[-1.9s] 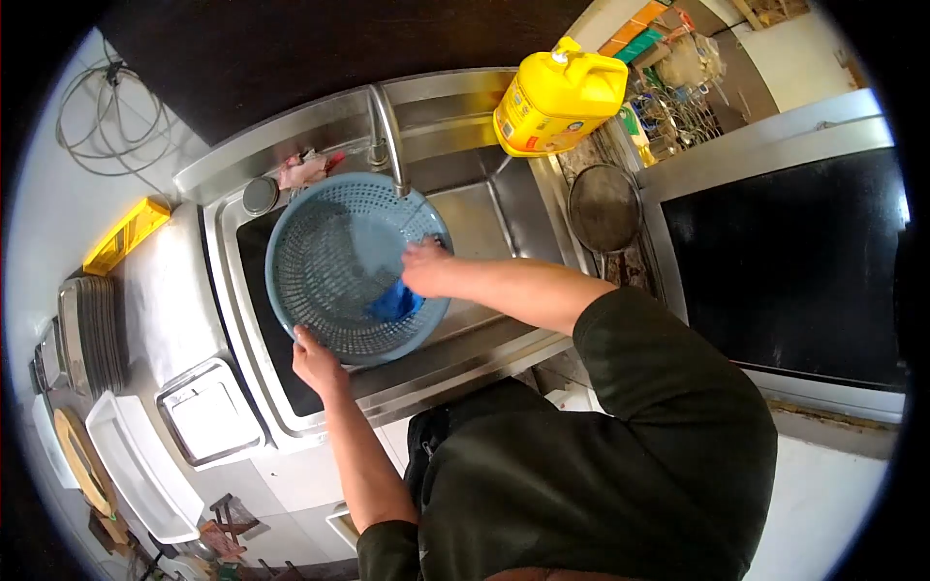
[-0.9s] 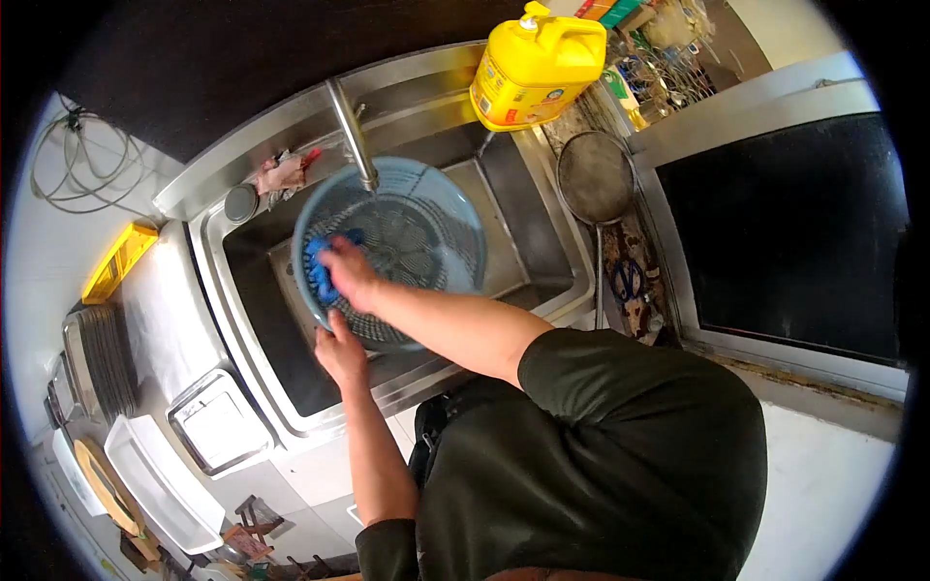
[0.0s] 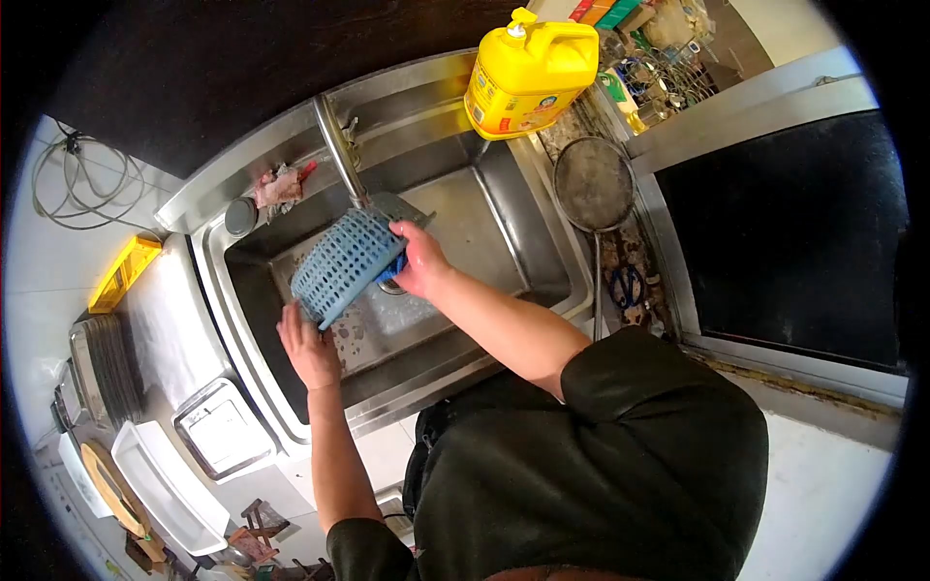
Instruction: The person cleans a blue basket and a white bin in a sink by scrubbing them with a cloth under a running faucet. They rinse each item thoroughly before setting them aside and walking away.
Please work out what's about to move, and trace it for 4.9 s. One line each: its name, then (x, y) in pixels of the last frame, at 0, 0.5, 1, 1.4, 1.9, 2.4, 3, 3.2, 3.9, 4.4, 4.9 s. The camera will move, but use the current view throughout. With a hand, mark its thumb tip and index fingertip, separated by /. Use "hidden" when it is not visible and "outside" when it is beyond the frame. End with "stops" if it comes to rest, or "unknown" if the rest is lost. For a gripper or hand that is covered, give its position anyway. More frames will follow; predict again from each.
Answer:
blue plastic colander basket: (353, 261) (368, 246) (346, 236) (373, 285) (365, 262) (352, 257) (322, 276) (333, 283) (376, 289) (360, 283) (364, 301)
blue cleaning cloth: (391, 270) (423, 289) (381, 245) (328, 243) (294, 236) (328, 284) (384, 271) (392, 242) (423, 207) (303, 291) (322, 248)
left hand: (319, 323)/(307, 314) (307, 284)/(316, 259) (332, 264)/(348, 252) (337, 284)/(345, 294) (297, 285)/(315, 273) (292, 301)/(310, 285) (281, 328)/(301, 324) (288, 338)/(305, 329) (328, 324)/(346, 328) (305, 310)/(319, 304) (320, 319)/(336, 330)
right hand: (394, 222)/(374, 227) (422, 263)/(414, 266) (402, 285)/(381, 266) (322, 241)/(328, 234) (310, 282)/(316, 271) (350, 313)/(331, 293) (389, 252)/(386, 248) (394, 223)/(387, 222) (394, 190)/(384, 201) (327, 321)/(313, 313) (301, 223)/(308, 216)

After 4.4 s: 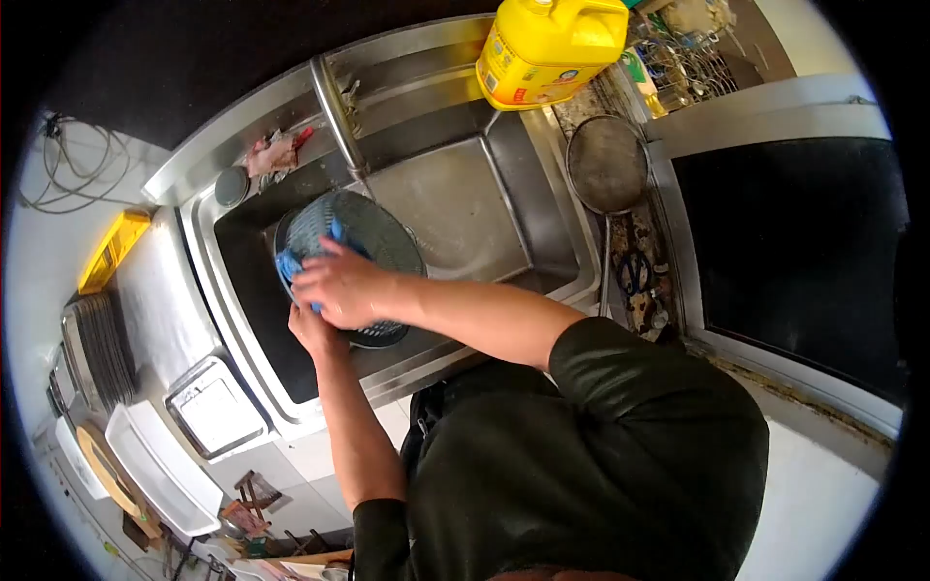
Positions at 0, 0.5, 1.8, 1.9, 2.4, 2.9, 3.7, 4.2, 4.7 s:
blue plastic colander basket: (356, 259) (360, 279) (362, 263) (369, 270) (358, 246) (342, 260) (349, 244) (346, 246) (338, 253)
blue cleaning cloth: (295, 267) (316, 220) (345, 248) (335, 201) (436, 237) (446, 168) (412, 87) stops
left hand: (297, 287)/(313, 280) (312, 299)/(330, 309) (299, 296)/(314, 293) (308, 291)/(324, 287) (423, 273)/(415, 275) (390, 310)/(389, 302) (409, 295)/(409, 283) (406, 296)/(407, 285) (418, 294)/(409, 278)
right hand: (321, 301)/(306, 292) (294, 194)/(303, 185) (339, 252)/(344, 238) (346, 202)/(352, 192) (422, 223)/(426, 225) (437, 133)/(438, 141) (365, 95)/(379, 94) (362, 87)/(370, 104) (402, 229)/(398, 216)

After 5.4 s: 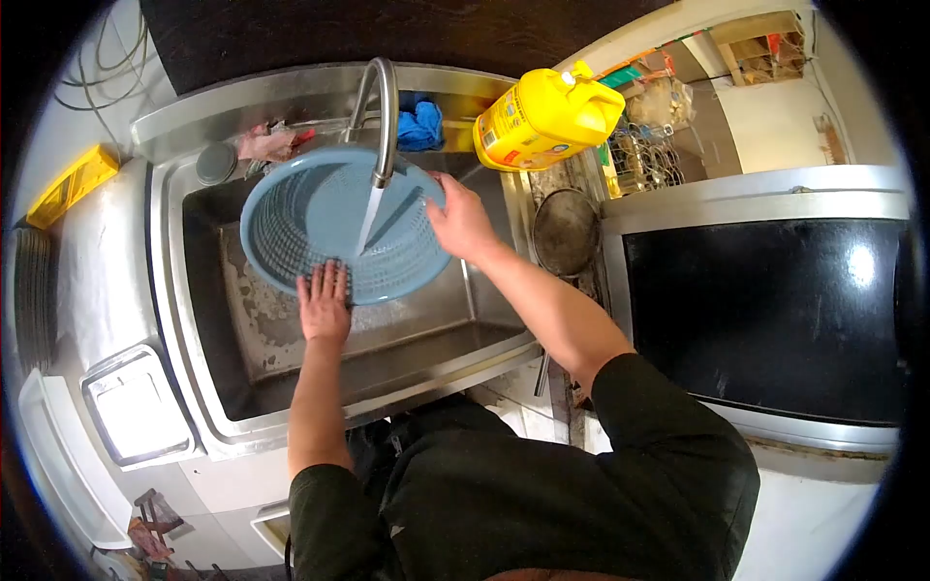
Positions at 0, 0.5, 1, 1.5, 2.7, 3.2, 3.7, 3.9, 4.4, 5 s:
blue plastic colander basket: (346, 225) (432, 251) (407, 229) (286, 289) (337, 263) (399, 229) (349, 243) (356, 273) (378, 259) (343, 253)
left hand: (348, 303)/(344, 266) (351, 313)/(338, 286) (337, 302)/(333, 291) (261, 377)/(246, 375) (360, 271)/(325, 245) (326, 238)/(335, 241) (373, 259)/(362, 251) (441, 297)/(425, 281) (413, 355)/(403, 340) (310, 266)/(282, 247)
right hand: (428, 200)/(431, 179) (512, 213)/(512, 209) (500, 204)/(497, 193) (342, 210)/(352, 205) (406, 214)/(383, 210) (469, 252)/(453, 242) (426, 254)/(434, 234) (409, 257)/(423, 220) (459, 235)/(453, 217) (395, 193)/(392, 202)

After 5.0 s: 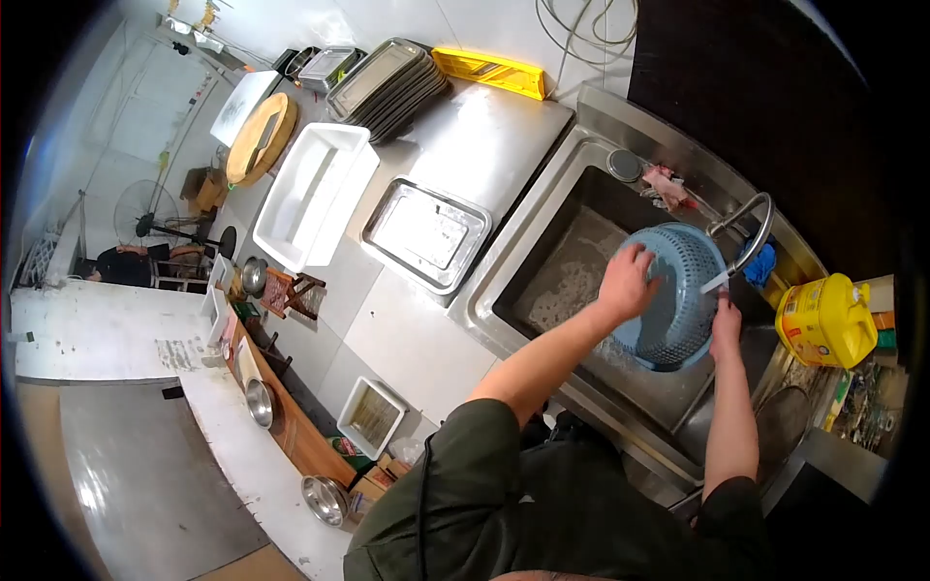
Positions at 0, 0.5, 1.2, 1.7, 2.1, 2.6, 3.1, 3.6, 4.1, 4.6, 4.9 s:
blue plastic colander basket: (668, 296) (684, 307) (701, 309) (679, 313) (657, 302) (634, 299) (630, 311) (644, 310) (587, 291) (592, 332) (590, 316)
left hand: (653, 282)/(648, 256) (631, 304)/(643, 317) (695, 333)/(691, 328) (663, 305)/(651, 307) (612, 267)/(619, 282) (586, 280)/(596, 288) (561, 308)/(579, 307) (528, 330)/(523, 328) (402, 329)/(413, 332) (471, 326)/(469, 311) (368, 354)/(374, 356)
right hand: (720, 291)/(712, 296) (711, 350)/(701, 339) (708, 390)/(700, 391) (708, 291)/(723, 281) (739, 229)/(739, 232) (736, 210)/(733, 212) (674, 361)/(657, 359) (678, 323)/(684, 329) (585, 340)/(607, 336) (609, 347)/(631, 342) (596, 365)/(612, 352)

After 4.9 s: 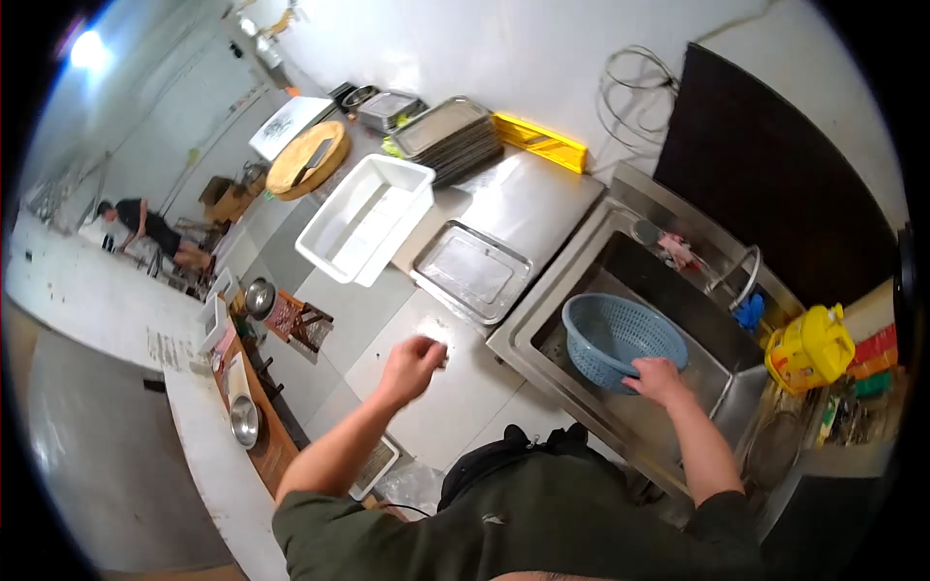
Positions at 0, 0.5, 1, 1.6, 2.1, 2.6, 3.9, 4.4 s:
blue plastic colander basket: (622, 341) (612, 299) (622, 307) (623, 318) (644, 276) (635, 296) (358, 442) (308, 536)
left hand: (446, 348)/(446, 354) (498, 384)/(497, 383) (517, 364)/(515, 364) (601, 309)/(592, 298) (595, 341)/(588, 329) (559, 356)/(550, 348) (312, 483)/(319, 478) (299, 528)/(312, 529)
right hand: (626, 382)/(639, 372) (628, 367)/(631, 363) (633, 360)/(635, 359) (633, 366)/(632, 364) (625, 360)/(632, 357) (633, 352)/(641, 341) (303, 457)/(287, 454) (335, 360)/(340, 355)

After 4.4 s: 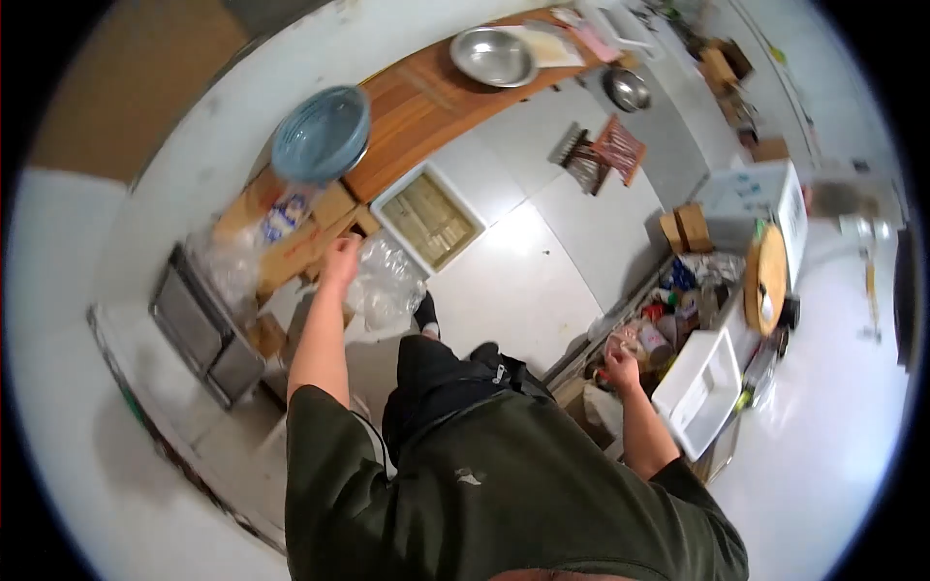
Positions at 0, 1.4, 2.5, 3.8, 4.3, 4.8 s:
white rectangular plastic bin: (699, 392) (699, 392) (692, 396) (691, 428) (663, 466) (650, 479)
left hand: (353, 239)/(350, 245) (559, 419)/(564, 409) (694, 374)/(683, 366) (696, 385)/(689, 387) (691, 419)/(687, 420) (686, 433)/(681, 436)
right hand: (605, 359)/(607, 358) (293, 366)/(293, 359) (517, 478)/(509, 475) (494, 479)/(482, 479) (673, 515)/(676, 529) (654, 501)/(649, 510)

